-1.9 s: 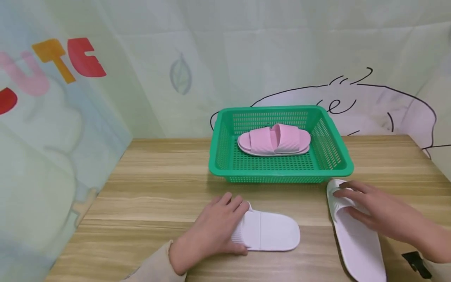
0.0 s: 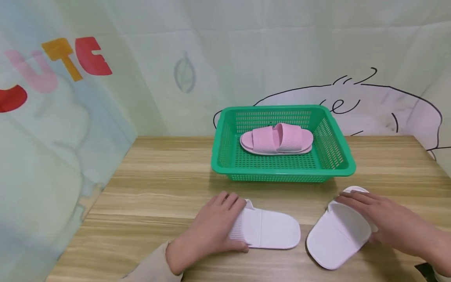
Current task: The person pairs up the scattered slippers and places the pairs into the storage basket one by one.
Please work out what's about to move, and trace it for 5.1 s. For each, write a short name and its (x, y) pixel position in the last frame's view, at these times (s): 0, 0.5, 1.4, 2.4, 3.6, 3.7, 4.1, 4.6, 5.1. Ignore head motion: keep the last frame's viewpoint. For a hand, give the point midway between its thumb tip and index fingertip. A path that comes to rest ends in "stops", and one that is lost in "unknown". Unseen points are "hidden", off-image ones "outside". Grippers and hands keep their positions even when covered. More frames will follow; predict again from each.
white slipper: (255, 228) (256, 227) (260, 215) (256, 202) (252, 201) (253, 201) (255, 200) (260, 202) (263, 203)
white slipper: (342, 229) (342, 228) (341, 228) (341, 228) (333, 225) (333, 223) (334, 217) (331, 214) (329, 215)
left hand: (239, 224) (238, 219) (243, 209) (238, 197) (234, 194) (234, 194) (236, 192) (241, 194) (242, 196)
right hand: (341, 220) (341, 218) (339, 219) (338, 219) (334, 217) (335, 217) (334, 212) (329, 211) (325, 211)

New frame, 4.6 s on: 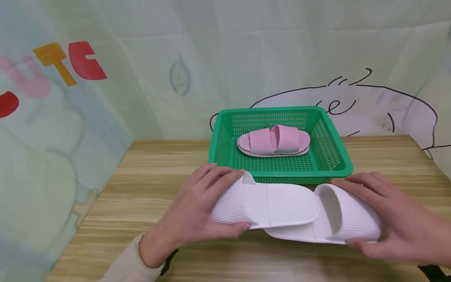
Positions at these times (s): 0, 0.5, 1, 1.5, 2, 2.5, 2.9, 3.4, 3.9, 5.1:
white slipper: (256, 205) (260, 206) (263, 208) (266, 209) (267, 209) (268, 210) (269, 211) (270, 212) (270, 213) (289, 189)
white slipper: (329, 216) (327, 218) (322, 219) (315, 218) (308, 218) (298, 219) (293, 219) (291, 219) (288, 221) (310, 196)
left hand: (237, 198) (239, 200) (241, 202) (245, 205) (247, 204) (249, 206) (252, 206) (255, 207) (258, 210) (229, 188)
right hand: (327, 213) (322, 213) (315, 211) (307, 210) (302, 211) (290, 212) (285, 213) (282, 212) (280, 215) (310, 194)

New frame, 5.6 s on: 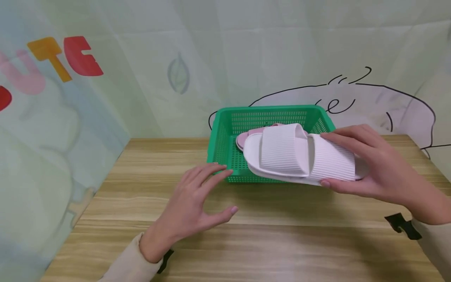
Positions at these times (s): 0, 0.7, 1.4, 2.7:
white slipper: (295, 154) (280, 143) (268, 155) (267, 159)
white slipper: (314, 161) (293, 148) (281, 156) (282, 161)
right hand: (312, 162) (290, 147) (276, 154) (276, 163)

